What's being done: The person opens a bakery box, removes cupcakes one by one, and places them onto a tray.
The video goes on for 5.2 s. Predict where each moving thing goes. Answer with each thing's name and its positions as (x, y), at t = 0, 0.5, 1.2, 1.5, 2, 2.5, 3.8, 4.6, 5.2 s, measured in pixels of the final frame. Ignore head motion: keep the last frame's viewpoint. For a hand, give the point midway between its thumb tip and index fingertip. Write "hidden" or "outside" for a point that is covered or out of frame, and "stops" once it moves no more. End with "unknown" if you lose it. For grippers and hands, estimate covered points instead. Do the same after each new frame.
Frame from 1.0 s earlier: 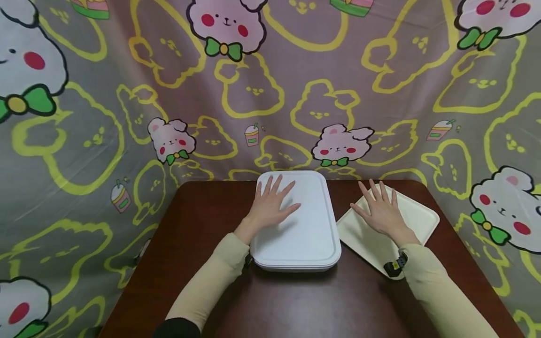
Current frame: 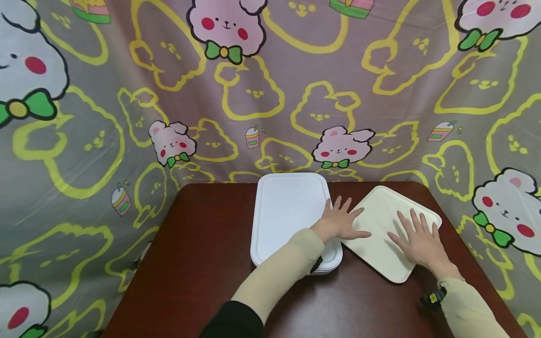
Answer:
left hand: (368, 221) (376, 236) (372, 244) stops
right hand: (394, 223) (401, 236) (403, 239) (401, 238) (402, 238) (397, 239) (396, 237) (394, 235) (393, 233)

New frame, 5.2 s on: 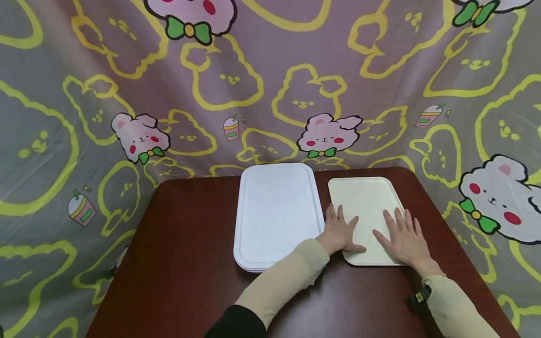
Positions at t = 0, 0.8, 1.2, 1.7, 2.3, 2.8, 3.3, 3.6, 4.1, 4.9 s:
white box lid: (279, 214) (279, 214) (279, 214) (279, 214) (281, 213) (282, 213) (281, 213) (279, 213) (263, 213) (222, 219)
left hand: (363, 233) (340, 205) (302, 194) (257, 196) (249, 203) (253, 207) (253, 207) (252, 207) (237, 209) (196, 217)
right hand: (380, 223) (364, 201) (356, 195) (336, 194) (319, 197) (311, 202) (307, 203) (306, 204) (290, 207) (247, 212)

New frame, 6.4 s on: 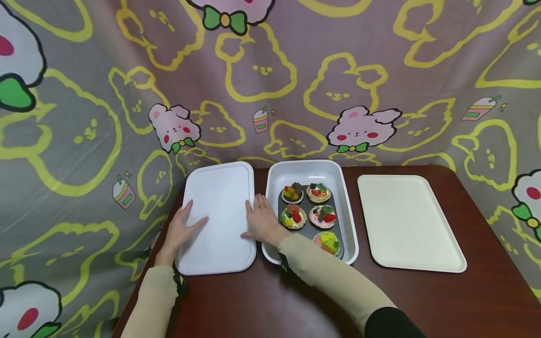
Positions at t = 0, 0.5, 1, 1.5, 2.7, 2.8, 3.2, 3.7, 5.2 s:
cream-frosted cupcake with fruit and green leaf: (319, 192) (319, 192) (319, 192) (319, 192) (319, 192) (319, 192) (318, 191) (316, 192) (318, 180)
right hand: (243, 219) (245, 226) (246, 229) (249, 202) (311, 190) (313, 190) (314, 195) (315, 194) (319, 181)

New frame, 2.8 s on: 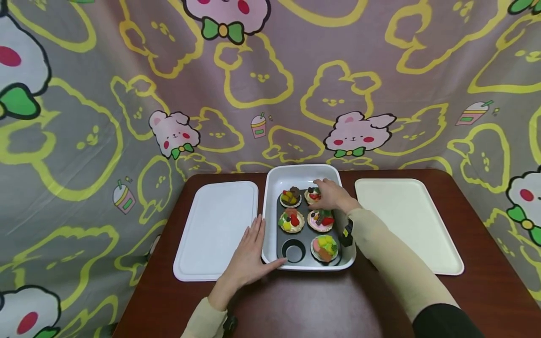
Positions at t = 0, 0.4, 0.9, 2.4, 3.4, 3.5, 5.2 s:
cream-frosted cupcake with fruit and green leaf: (315, 195) (316, 195) (314, 196) (315, 184) (376, 186) (380, 187) (412, 186)
right hand: (310, 195) (312, 199) (313, 198) (316, 185) (378, 189) (382, 190) (411, 189)

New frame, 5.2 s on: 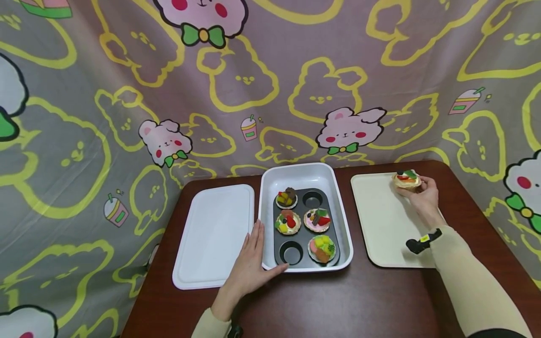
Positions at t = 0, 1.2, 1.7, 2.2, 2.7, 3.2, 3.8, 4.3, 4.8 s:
right hand: (408, 182) (402, 178) (353, 191) (313, 210) (304, 219) (308, 222) (315, 223) stops

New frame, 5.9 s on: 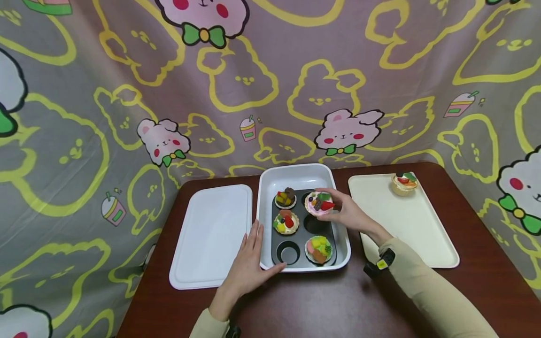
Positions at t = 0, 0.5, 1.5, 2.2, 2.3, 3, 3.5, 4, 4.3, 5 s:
pink-frosted cupcake with strawberry: (320, 203) (331, 198) (365, 185) (368, 183) (368, 184) (366, 183) stops
right hand: (317, 204) (332, 199) (364, 186) (369, 184) (368, 184) (367, 184) (365, 185) (364, 184) (369, 184) (341, 203)

